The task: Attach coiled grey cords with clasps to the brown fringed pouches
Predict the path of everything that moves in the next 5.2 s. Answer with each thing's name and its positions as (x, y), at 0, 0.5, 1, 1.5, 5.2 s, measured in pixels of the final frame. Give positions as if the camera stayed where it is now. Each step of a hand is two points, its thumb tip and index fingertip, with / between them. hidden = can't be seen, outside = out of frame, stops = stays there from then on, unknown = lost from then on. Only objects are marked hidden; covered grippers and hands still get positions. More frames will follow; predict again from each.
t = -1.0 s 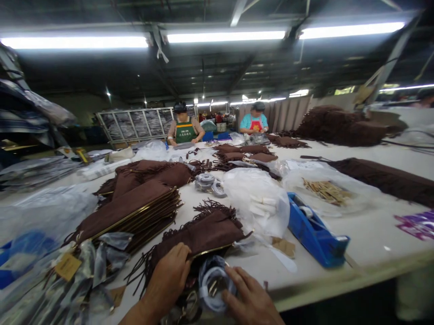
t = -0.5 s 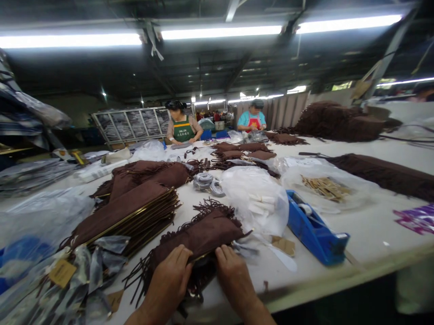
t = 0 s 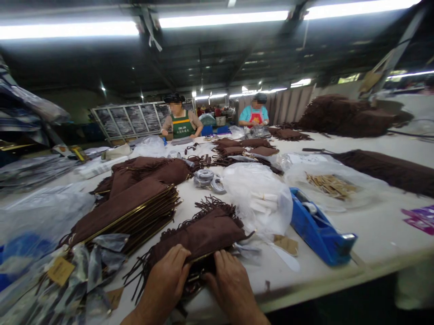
brown fringed pouch: (195, 238) (195, 243) (191, 248) (190, 242) hidden
brown fringed pouch: (119, 207) (119, 207) (119, 207) (119, 207) (121, 196)
left hand: (187, 262)/(193, 260) (192, 280)/(204, 253) (222, 250)/(235, 243) (223, 252)/(238, 241) (144, 198)/(141, 194)
right hand: (209, 274)/(209, 259) (219, 267)/(215, 261) (243, 254)/(242, 256) (230, 267)/(226, 269) unknown

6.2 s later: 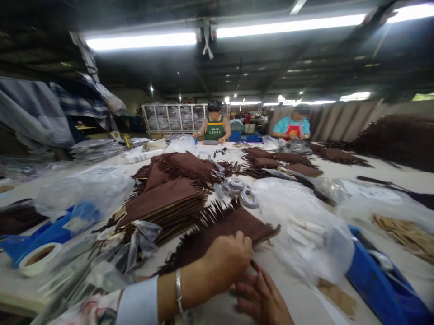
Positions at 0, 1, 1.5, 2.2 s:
left hand: (240, 249)/(240, 249) (209, 258)/(216, 249) (205, 265)/(217, 251) (217, 250)/(215, 258)

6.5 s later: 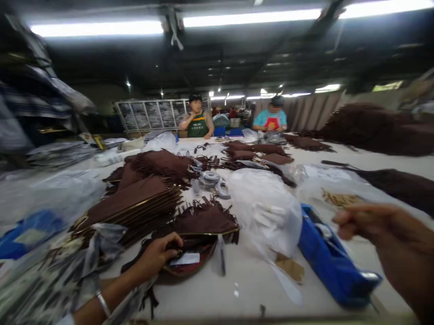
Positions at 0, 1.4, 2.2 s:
left hand: (174, 258)/(178, 252) (168, 250)/(173, 241) (168, 251)/(173, 242)
right hand: (349, 212)/(339, 212) (188, 250)/(178, 240) (189, 251)/(182, 253)

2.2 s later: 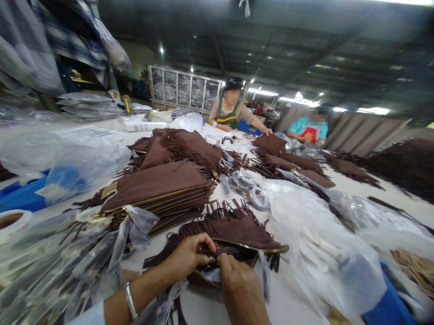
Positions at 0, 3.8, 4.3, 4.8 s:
brown fringed pouch: (227, 240) (245, 238) stops
coiled grey cord with clasps: (258, 198) (259, 194) (258, 204) (200, 248)
left hand: (208, 264)/(213, 253) (271, 211)/(271, 208) (262, 217)/(264, 212) (199, 257)/(207, 255)

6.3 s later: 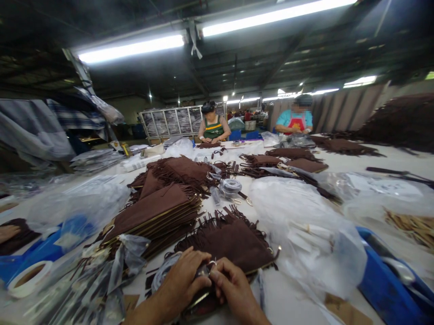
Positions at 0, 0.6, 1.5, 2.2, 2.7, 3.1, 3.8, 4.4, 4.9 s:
left hand: (206, 279)/(212, 263) (190, 276)/(195, 277) (200, 266)/(202, 269) (202, 275)/(209, 265) (208, 261)/(208, 268) (209, 271)/(213, 276) stops
right hand: (213, 271)/(216, 281) (214, 268)/(219, 280) (211, 279)/(214, 286) (209, 274)/(210, 279) (213, 276)/(210, 281) (216, 279)/(215, 279) (220, 267)/(219, 272) (217, 267)/(218, 275) (217, 268)/(219, 277)

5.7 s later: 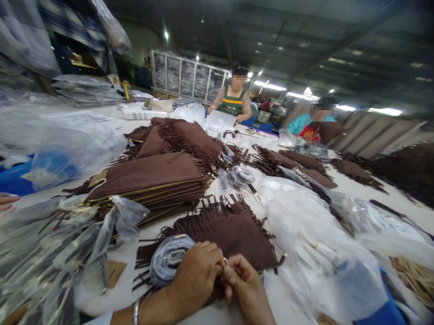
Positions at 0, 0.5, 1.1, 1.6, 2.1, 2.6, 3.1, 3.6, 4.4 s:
right hand: (226, 266)/(227, 272) (226, 264)/(228, 272) (223, 264)/(227, 272) (223, 266)/(227, 273) (226, 269)/(226, 272) (231, 265)/(228, 273) (225, 272)/(225, 276) (222, 278)/(222, 275) (227, 271)/(224, 274)

